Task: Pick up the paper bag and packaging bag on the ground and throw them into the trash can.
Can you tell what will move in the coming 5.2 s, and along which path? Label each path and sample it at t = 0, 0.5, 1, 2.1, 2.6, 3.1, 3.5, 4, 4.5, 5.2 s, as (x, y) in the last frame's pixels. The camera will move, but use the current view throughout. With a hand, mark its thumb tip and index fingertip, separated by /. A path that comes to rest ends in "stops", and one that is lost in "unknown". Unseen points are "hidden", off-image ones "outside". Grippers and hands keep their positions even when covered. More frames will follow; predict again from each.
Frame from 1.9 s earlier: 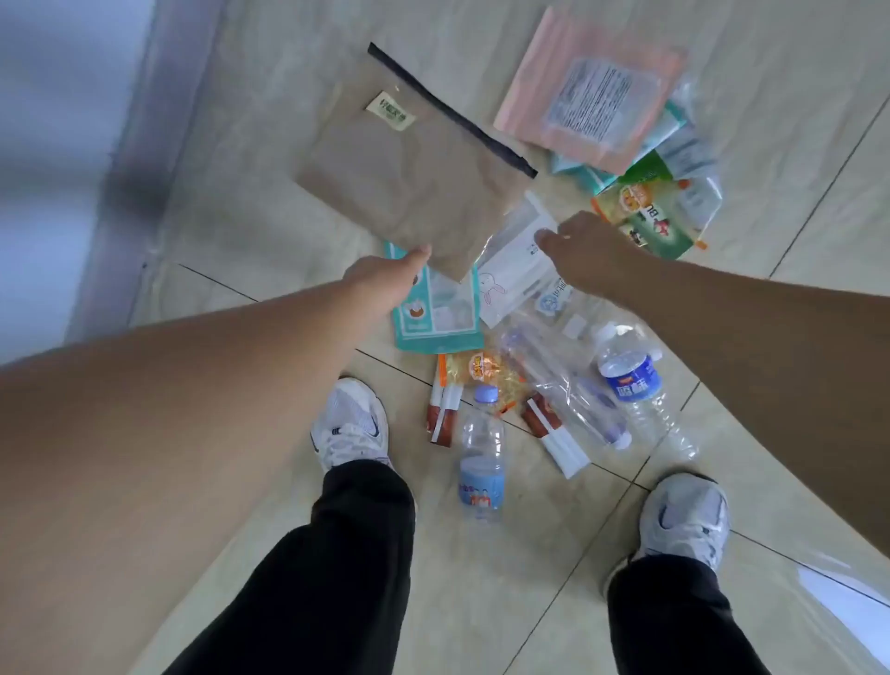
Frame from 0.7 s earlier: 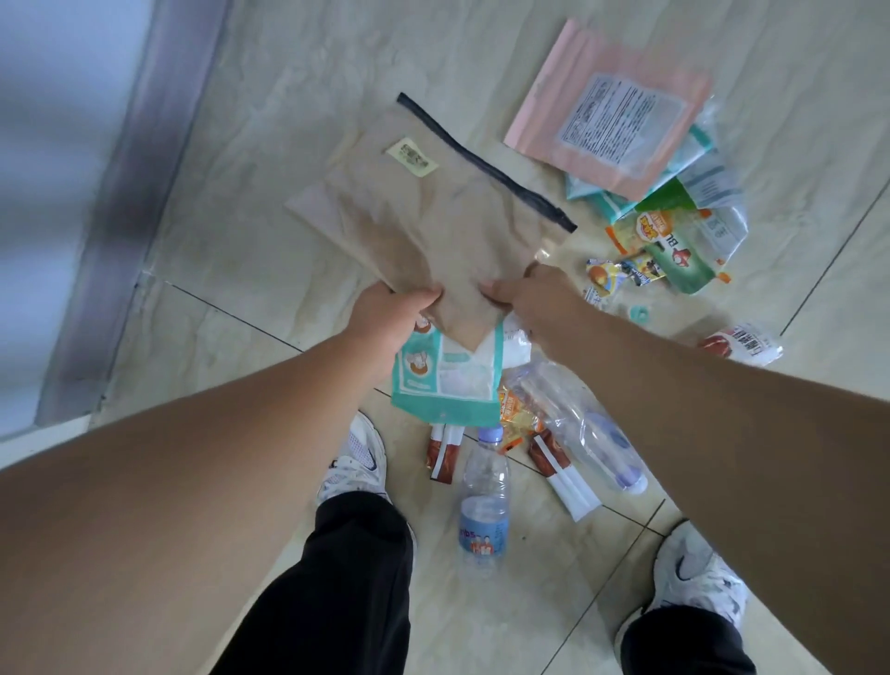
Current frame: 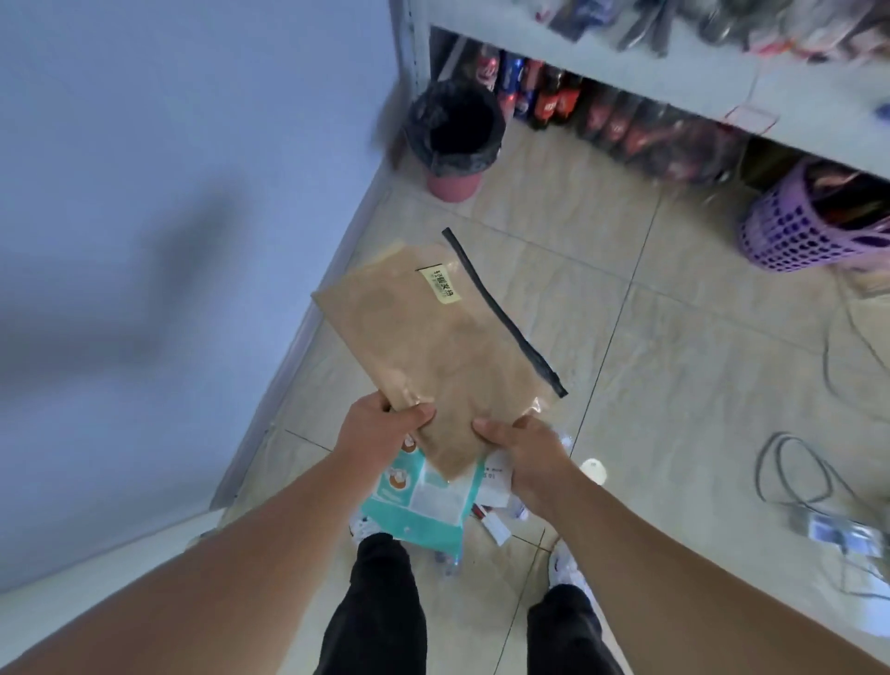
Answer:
brown paper bag bundled with teal and white packaging: (438, 355) (451, 199) (589, 33) outside outside (477, 57) (472, 103) (474, 112) (469, 117) (465, 121)
left hand: (433, 411)/(424, 409) (446, 317)/(426, 308) (593, 146)/(549, 146) outside (451, 5)/(446, 12) (467, 69)/(462, 76) (461, 108)/(454, 117) (459, 123)/(453, 128) (457, 113)/(446, 141) (452, 136)/(452, 148)
right hand: (468, 431)/(477, 426) (519, 344)/(525, 342) (640, 197)/(642, 211) outside outside (530, 59)/(532, 57) (514, 102)/(514, 96) (514, 110)/(512, 106) (505, 113)/(506, 105) (499, 122)/(498, 121)

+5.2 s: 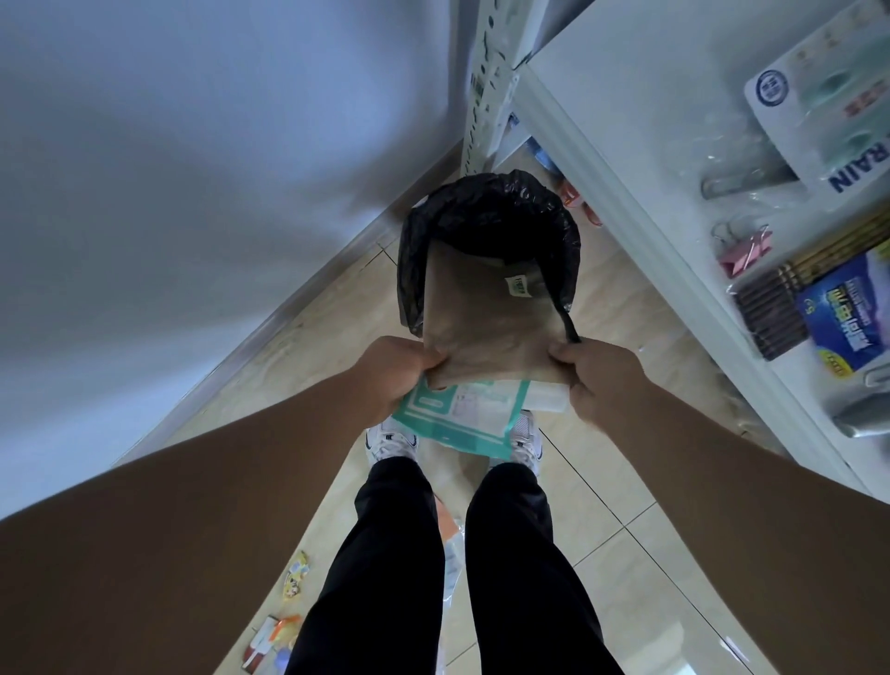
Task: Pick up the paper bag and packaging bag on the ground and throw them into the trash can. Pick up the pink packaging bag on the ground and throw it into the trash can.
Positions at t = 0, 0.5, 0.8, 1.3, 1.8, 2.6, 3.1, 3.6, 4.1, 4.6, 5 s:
brown paper bag bundled with teal and white packaging: (489, 323) (493, 319) (488, 321) (487, 329) (497, 326) (493, 308) (482, 290) stops
left hand: (445, 357)/(442, 366) (452, 353)/(456, 334) (443, 351)/(443, 338) (426, 370)/(435, 356) (447, 369)/(442, 335) (452, 329)/(452, 313) (424, 318)/(431, 314) (433, 308)/(428, 328) (367, 383)/(326, 341) outside outside
right hand: (544, 354)/(545, 345) (541, 343)/(550, 337) (534, 328)/(537, 316) (537, 344)/(515, 314) (534, 321)/(540, 338) (536, 327)/(539, 327) (531, 317)/(523, 319) (539, 294)/(540, 311) (476, 376)/(517, 313) outside outside

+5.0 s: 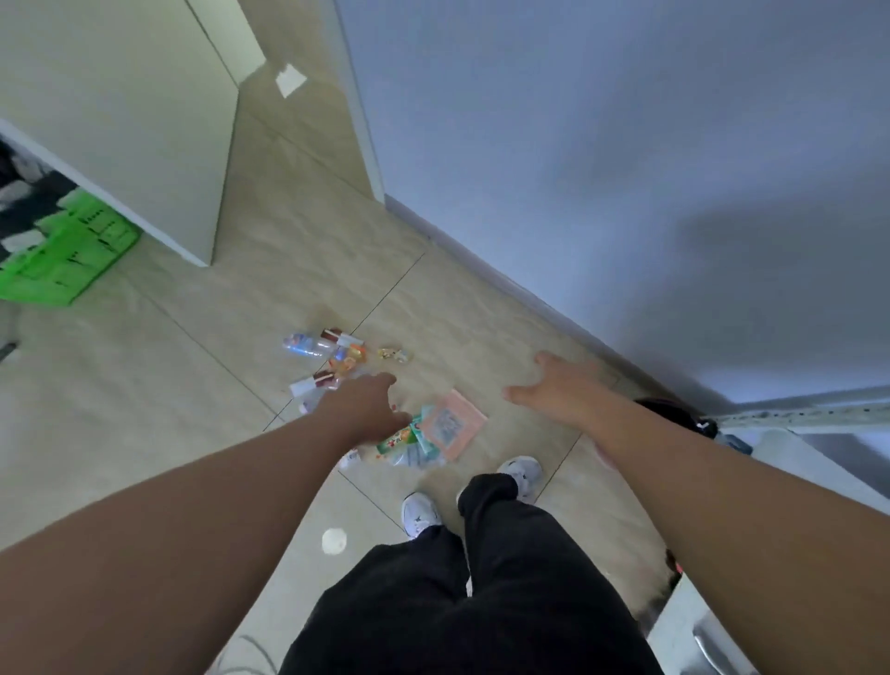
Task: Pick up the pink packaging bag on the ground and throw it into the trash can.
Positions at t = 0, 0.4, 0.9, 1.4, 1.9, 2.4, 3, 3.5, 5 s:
pink packaging bag stacked with green packets: (451, 425) (451, 425) (451, 425) (451, 425) (438, 421) (429, 431) (436, 427) (492, 400) (653, 447)
left hand: (412, 417)/(393, 376) (333, 467)/(314, 439) (382, 450)/(362, 440) (404, 436)/(389, 442) (405, 421)/(382, 448) (415, 432)/(402, 435) (421, 425)/(426, 409) (478, 392)/(475, 380) (663, 430)/(656, 419)
right hand: (502, 387)/(535, 353) (421, 430)/(450, 403) (445, 421)/(470, 407) (442, 425)/(456, 416) (424, 427)/(425, 421) (424, 442)/(415, 436) (437, 422)/(447, 424) (505, 403)/(513, 401) (670, 445)/(677, 465)

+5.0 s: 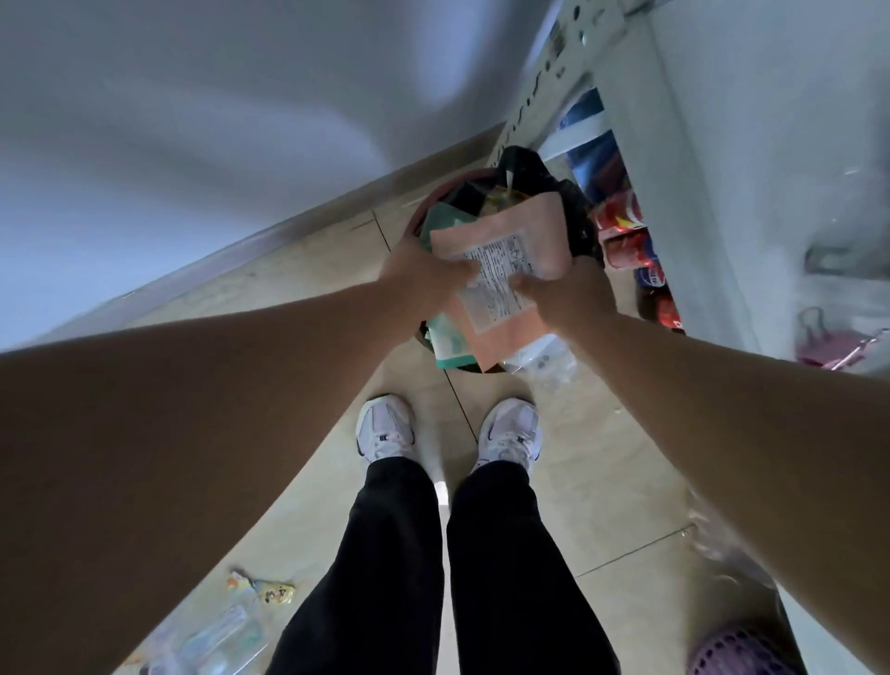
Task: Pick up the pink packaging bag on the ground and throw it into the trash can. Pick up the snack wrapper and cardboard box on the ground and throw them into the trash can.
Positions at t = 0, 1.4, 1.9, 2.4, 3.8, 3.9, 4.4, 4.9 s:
left hand: (476, 265)/(451, 257) (471, 328)/(457, 286) (361, 479)/(311, 398) outside outside outside (222, 674)/(256, 674) (231, 639)/(244, 633)
right hand: (510, 269)/(551, 269) (502, 313)/(509, 294) (462, 446)/(472, 321) outside/(230, 627) outside outside (225, 629)/(227, 621) (251, 604)/(253, 598)

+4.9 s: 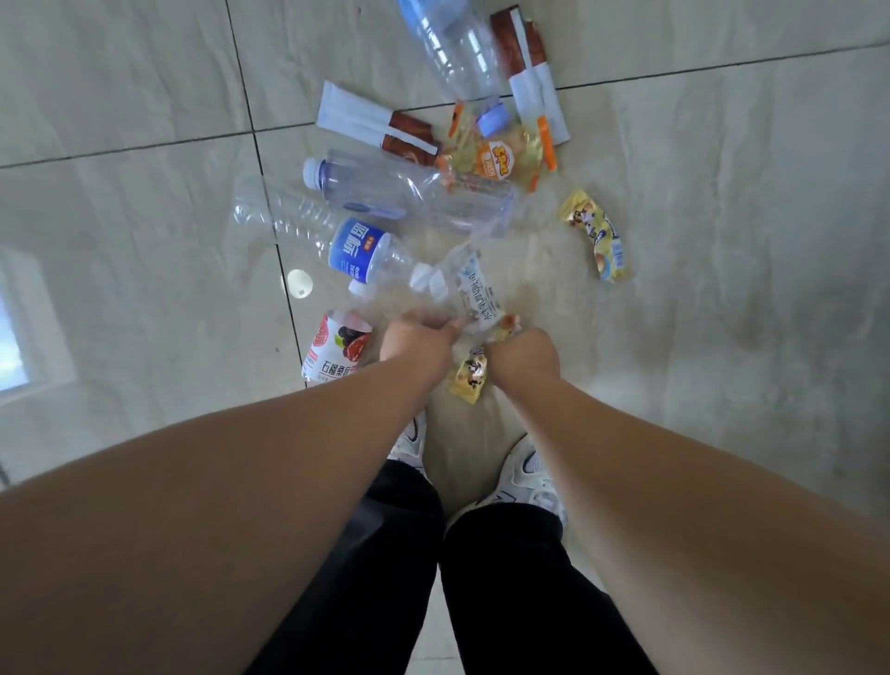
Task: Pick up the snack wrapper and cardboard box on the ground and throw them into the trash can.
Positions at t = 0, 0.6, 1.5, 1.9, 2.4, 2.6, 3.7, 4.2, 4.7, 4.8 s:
yellow candy wrapper: (481, 359) (599, 242) (586, 241) (559, 126) (519, 163) (555, 136) hidden hidden hidden hidden
yellow candy wrapper: (595, 234) (582, 211) (581, 206) (559, 75) (507, 131) (531, 125) hidden hidden outside outside
clear wrapper with white label: (473, 288) (400, 147) (415, 192) (485, 225) (486, 239) (508, 245) hidden hidden hidden hidden
brown and white sachet: (377, 124) (389, 135) (407, 150) (492, 185) (499, 202) (510, 209) hidden hidden hidden hidden
brown and white sachet: (530, 75) (530, 75) (530, 75) (518, 72) (533, 103) (567, 92) hidden hidden outside outside
orange snack wrapper: (496, 153) (496, 153) (496, 153) (514, 148) hidden hidden hidden hidden hidden hidden
left hand: (456, 317)/(445, 320) (360, 118)/(359, 114) (375, 156)/(368, 116) (461, 184)/(479, 153) (460, 177)/(471, 160) (487, 215)/(475, 205) unknown
right hand: (487, 347)/(492, 349) (625, 220)/(622, 223) (581, 232)/(604, 245) (561, 100)/(570, 113) (508, 177)/(514, 175) (529, 171)/(528, 178) unknown

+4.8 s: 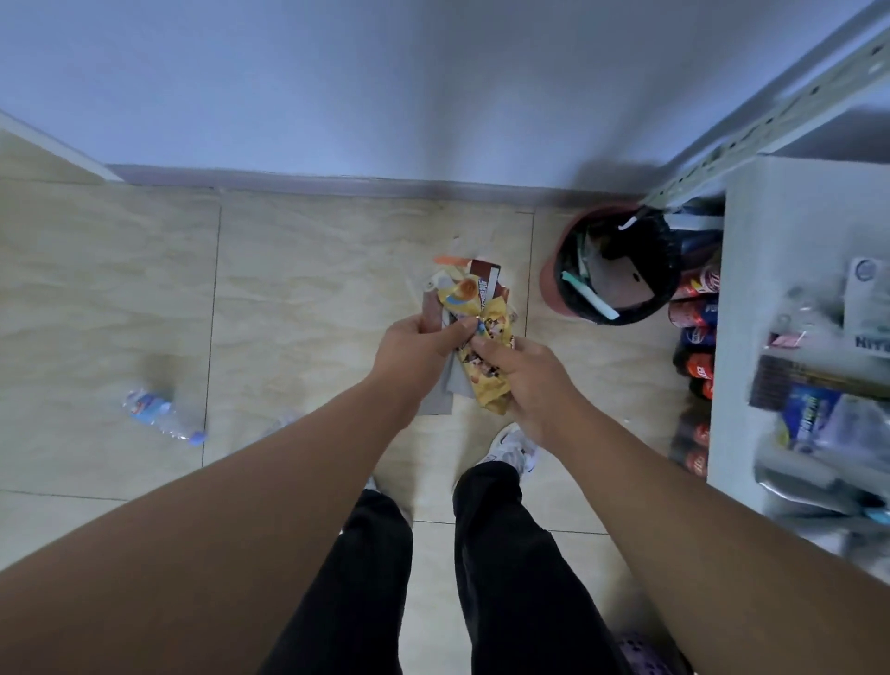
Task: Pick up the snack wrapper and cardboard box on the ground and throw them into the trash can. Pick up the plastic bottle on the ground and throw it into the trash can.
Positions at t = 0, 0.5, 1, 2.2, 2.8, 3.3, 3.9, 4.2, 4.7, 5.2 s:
yellow candy wrapper: (488, 365) (634, 338) (633, 301) hidden hidden hidden hidden hidden hidden hidden
yellow candy wrapper: (460, 292) (618, 277) (635, 269) hidden hidden hidden hidden hidden hidden hidden
clear wrapper with white label: (435, 276) (603, 249) (616, 245) hidden hidden hidden hidden hidden hidden hidden
brown and white sachet: (435, 345) (589, 307) (600, 266) hidden hidden hidden hidden hidden hidden hidden
brown and white sachet: (485, 281) (633, 275) hidden hidden hidden hidden hidden hidden hidden hidden
clear bottle with dark blue label: (265, 484) (265, 484) (265, 484) (265, 484) (265, 484) (265, 484) (265, 484) (265, 484) (253, 487) (223, 480)
clear bottle with white cap: (244, 459) (244, 459) (244, 459) (244, 459) (244, 459) (244, 459) (244, 459) (244, 459) (252, 458) (210, 435)
left hand: (475, 322)/(467, 329) (626, 301)/(607, 312) (614, 279)/(603, 284) (533, 277)/(494, 235) (284, 427)/(233, 408) (245, 577)/(220, 573) (234, 538)/(232, 544) (239, 506)/(239, 524) (253, 470)/(258, 484) (223, 480)/(232, 486)
right hand: (470, 344)/(468, 347) (620, 315)/(609, 324) (622, 288)/(619, 296) (563, 265)/(599, 241) (300, 388)/(293, 306) (204, 492)/(201, 417) (196, 480)/(192, 444) (221, 457)/(218, 427) (279, 448)/(269, 429) (226, 453)/(238, 417)

